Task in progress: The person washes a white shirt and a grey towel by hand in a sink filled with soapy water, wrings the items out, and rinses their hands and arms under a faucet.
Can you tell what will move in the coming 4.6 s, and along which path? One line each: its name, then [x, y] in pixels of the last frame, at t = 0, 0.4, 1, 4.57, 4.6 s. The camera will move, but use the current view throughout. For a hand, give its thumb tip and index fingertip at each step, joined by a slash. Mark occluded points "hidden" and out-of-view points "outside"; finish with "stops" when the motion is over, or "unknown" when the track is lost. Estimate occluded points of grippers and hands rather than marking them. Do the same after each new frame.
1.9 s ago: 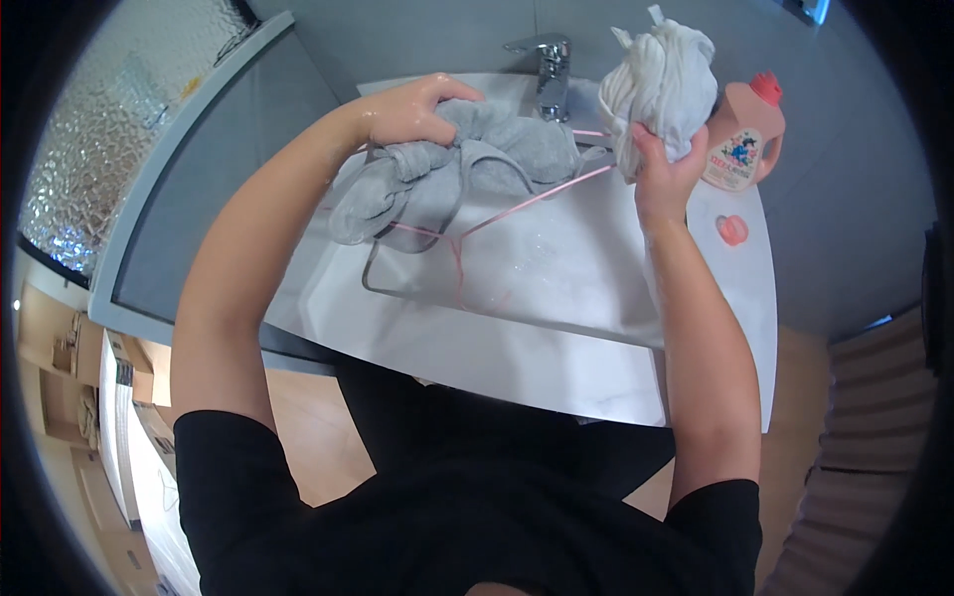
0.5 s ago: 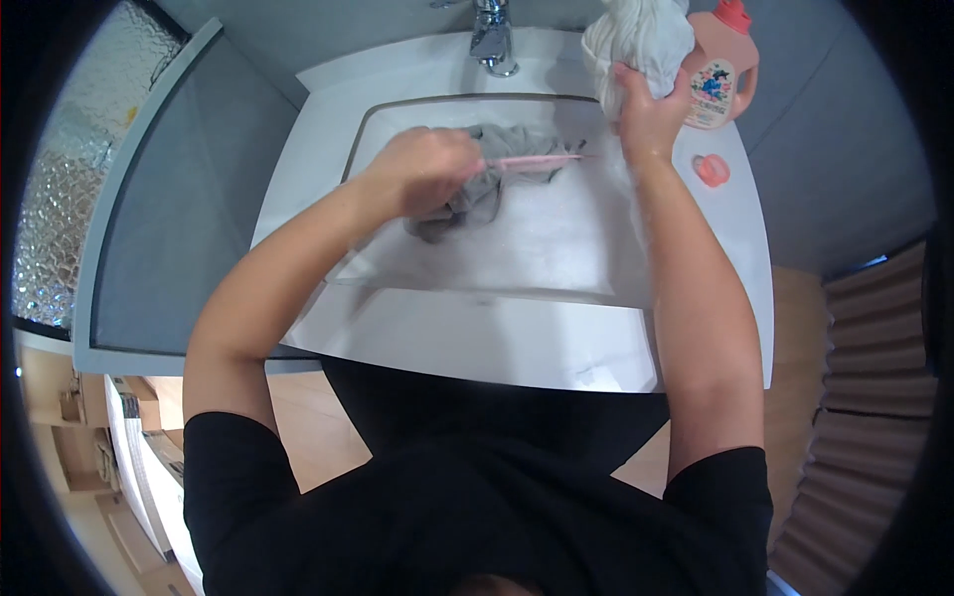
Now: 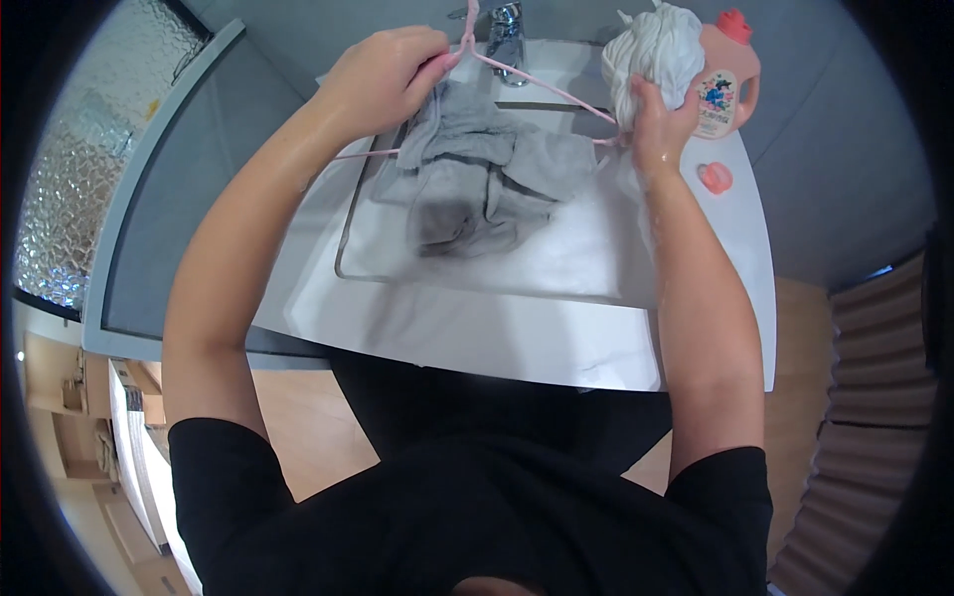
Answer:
white shirt: [653, 54] [647, 53] [632, 51] [639, 55] [642, 56]
grey towel: [477, 176] [472, 168] [495, 165] [519, 151] [530, 163]
pink clothes hanger: [470, 82] [430, 35] [495, 214] [388, 152] [388, 152]
left hand: [444, 58]/[428, 60] [411, 16]/[392, 18] [488, 215]/[480, 210] [433, 10]/[451, 18] [468, 54]/[480, 59]
right hand: [640, 75]/[665, 73] [632, 77]/[654, 73] [621, 80]/[646, 73] [648, 69]/[614, 50] [647, 71]/[614, 51]

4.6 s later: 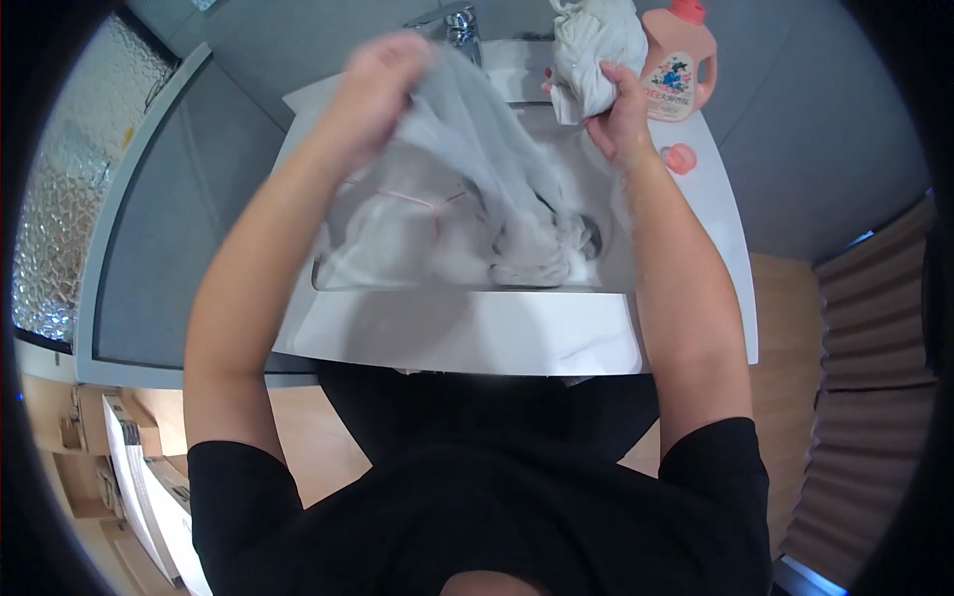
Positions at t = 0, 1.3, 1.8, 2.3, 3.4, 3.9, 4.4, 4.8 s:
white shirt: [598, 48] [579, 58] [587, 63] [571, 61] [573, 60] [589, 62] [581, 68] [573, 71]
grey towel: [492, 161] [490, 194] [507, 191] [511, 176] [535, 178] [519, 207] [516, 215] [509, 187]
left hand: [424, 61]/[436, 65] [519, 178]/[512, 157] [519, 202]/[531, 183] [521, 131]/[531, 114] [554, 154]/[552, 128] [525, 164]/[512, 181] [506, 255]/[544, 219] [508, 201]/[538, 174]
right hand: [603, 61]/[570, 45] [589, 70]/[557, 58] [596, 74]/[564, 62] [581, 74]/[564, 58] [586, 70]/[554, 59] [600, 67]/[566, 51] [594, 67]/[556, 57] [588, 70]/[555, 56]

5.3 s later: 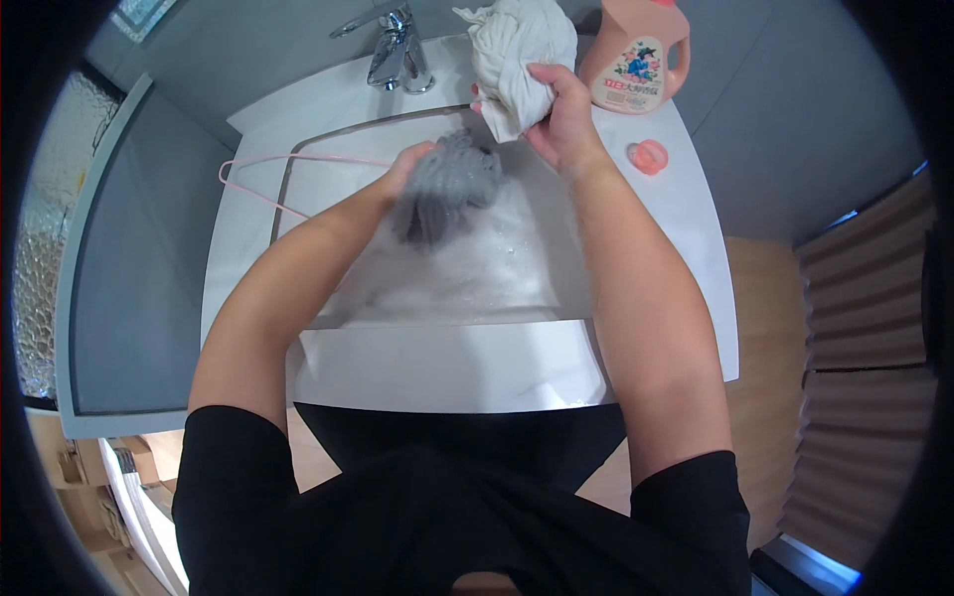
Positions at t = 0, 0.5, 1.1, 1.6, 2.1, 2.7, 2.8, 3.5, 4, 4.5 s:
white shirt: [520, 57] [510, 65] [503, 76] [507, 61] [504, 66] [498, 78] [495, 78] [499, 65] [504, 65] [496, 65]
grey towel: [450, 186] [437, 237] [469, 213] [488, 185] [422, 225] [453, 236] [475, 222] [456, 204] [479, 233] [498, 195]
left hand: [437, 150]/[456, 162] [450, 208]/[459, 197] [473, 227]/[488, 191] [496, 162]/[489, 160] [410, 187]/[428, 181] [468, 255]/[475, 210] [476, 234]/[478, 204] [456, 178]/[463, 165] [462, 278]/[495, 226] [502, 223]/[501, 192]
right hand: [527, 65]/[491, 52] [526, 64]/[495, 53] [518, 71]/[485, 62] [520, 73]/[488, 61] [521, 70]/[481, 64] [512, 77]/[478, 71] [510, 77]/[477, 71] [518, 71]/[480, 63] [522, 71]/[481, 65] [524, 78]/[487, 71]

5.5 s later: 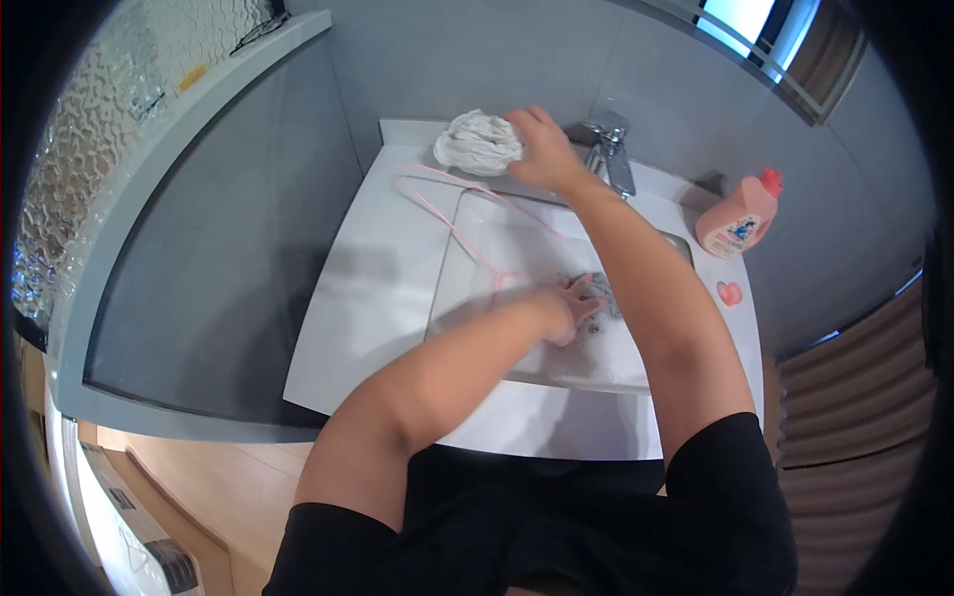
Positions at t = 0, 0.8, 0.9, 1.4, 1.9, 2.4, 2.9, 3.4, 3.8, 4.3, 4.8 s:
white shirt: [480, 143] [491, 163] stops
grey towel: [593, 301] [582, 321] [587, 312] [583, 318] [585, 321] [586, 324] [572, 288] [560, 265] [577, 272] [560, 307] [561, 284]
pink clothes hanger: [480, 235] [463, 213] [449, 194] [334, 203] [343, 271] [367, 234] stops
left hand: [573, 340]/[599, 300] [571, 340]/[595, 315] [565, 342]/[598, 306] [587, 334]/[607, 299] [607, 317]/[613, 285] [603, 322]/[607, 292] [555, 329]/[558, 281] [558, 256]/[550, 256] [522, 264]/[541, 246] [515, 331]/[547, 288] [544, 278]/[555, 261]
right hand: [512, 165]/[504, 119] [473, 248]/[477, 245] [465, 232]/[470, 230] [375, 241]/[375, 235] [363, 295]/[367, 295] [458, 243]/[452, 233] [573, 310]/[567, 274] [571, 264]/[570, 254] [611, 269]/[615, 254] [591, 328]/[574, 290] [571, 287]/[569, 271]

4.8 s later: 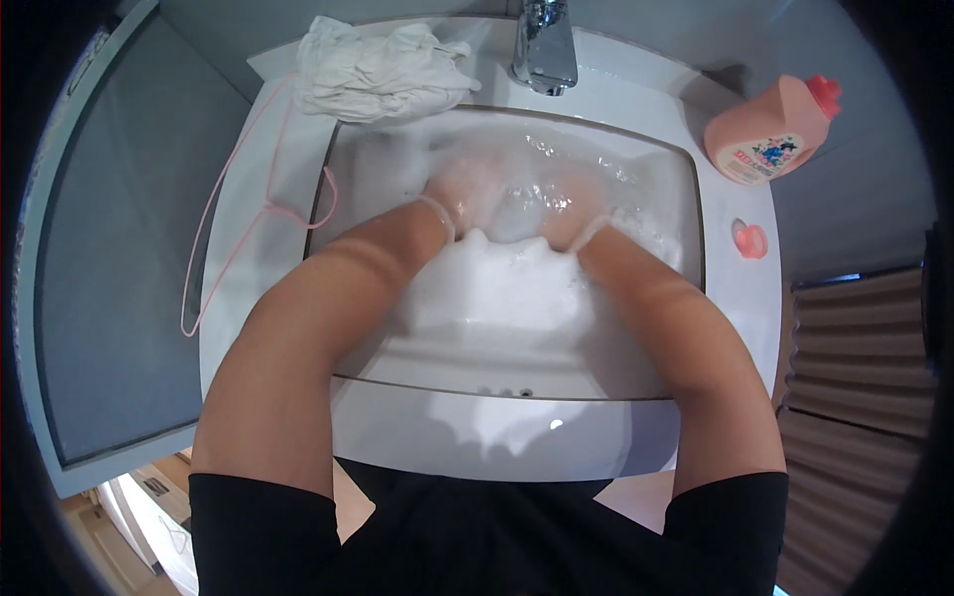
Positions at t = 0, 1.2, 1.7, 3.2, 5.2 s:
grey towel: [522, 201] [549, 172] [511, 202] [520, 225] [508, 212]
left hand: [497, 195]/[512, 172] [536, 138]/[531, 77] [451, 250]/[489, 200] [433, 234]/[482, 208] [473, 217]/[481, 181]
right hand: [533, 207]/[532, 184] [669, 64]/[643, 53] [564, 230]/[558, 190] [594, 230]/[562, 202] [544, 233]/[541, 206]

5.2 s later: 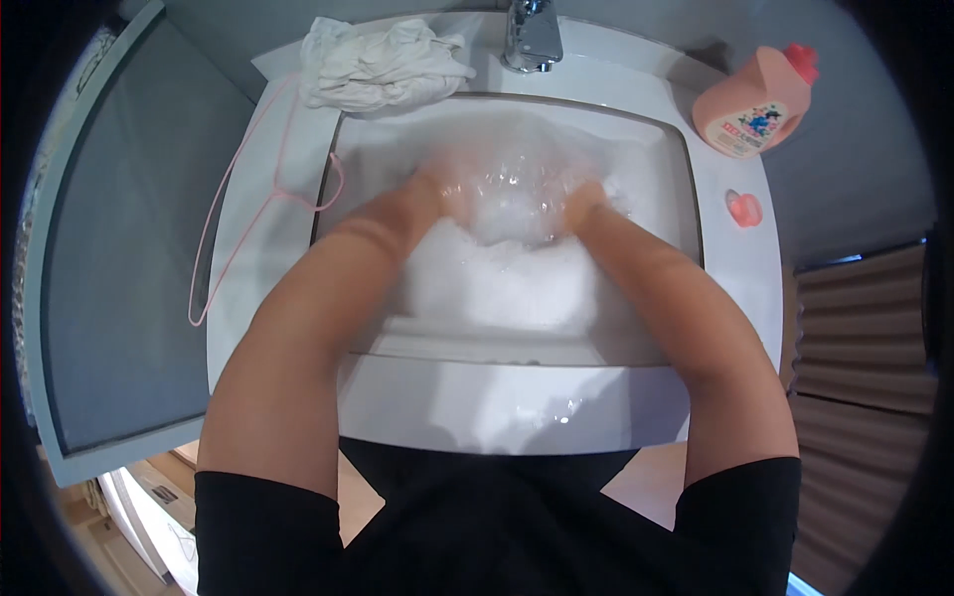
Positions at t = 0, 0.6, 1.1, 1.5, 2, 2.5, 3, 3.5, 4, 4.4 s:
grey towel: [511, 201] [514, 167] [523, 181] [524, 183] [521, 165] [516, 228] [510, 206] [514, 172] [522, 198] [531, 195]
left hand: [477, 207]/[484, 172] [493, 176]/[490, 164] [452, 244]/[485, 194] [492, 194]/[491, 180] [493, 170]/[495, 157] [421, 262]/[477, 218] [481, 199]/[492, 174] [488, 178]/[488, 173] [428, 246]/[481, 198] [483, 213]/[501, 175]
right hand: [547, 221]/[543, 195] [539, 180]/[539, 162] [576, 233]/[534, 182] [535, 190]/[539, 175] [548, 166]/[544, 153] [588, 219]/[564, 187] [531, 195]/[531, 182] [537, 175]/[543, 166] [599, 220]/[571, 170] [568, 222]/[554, 184]

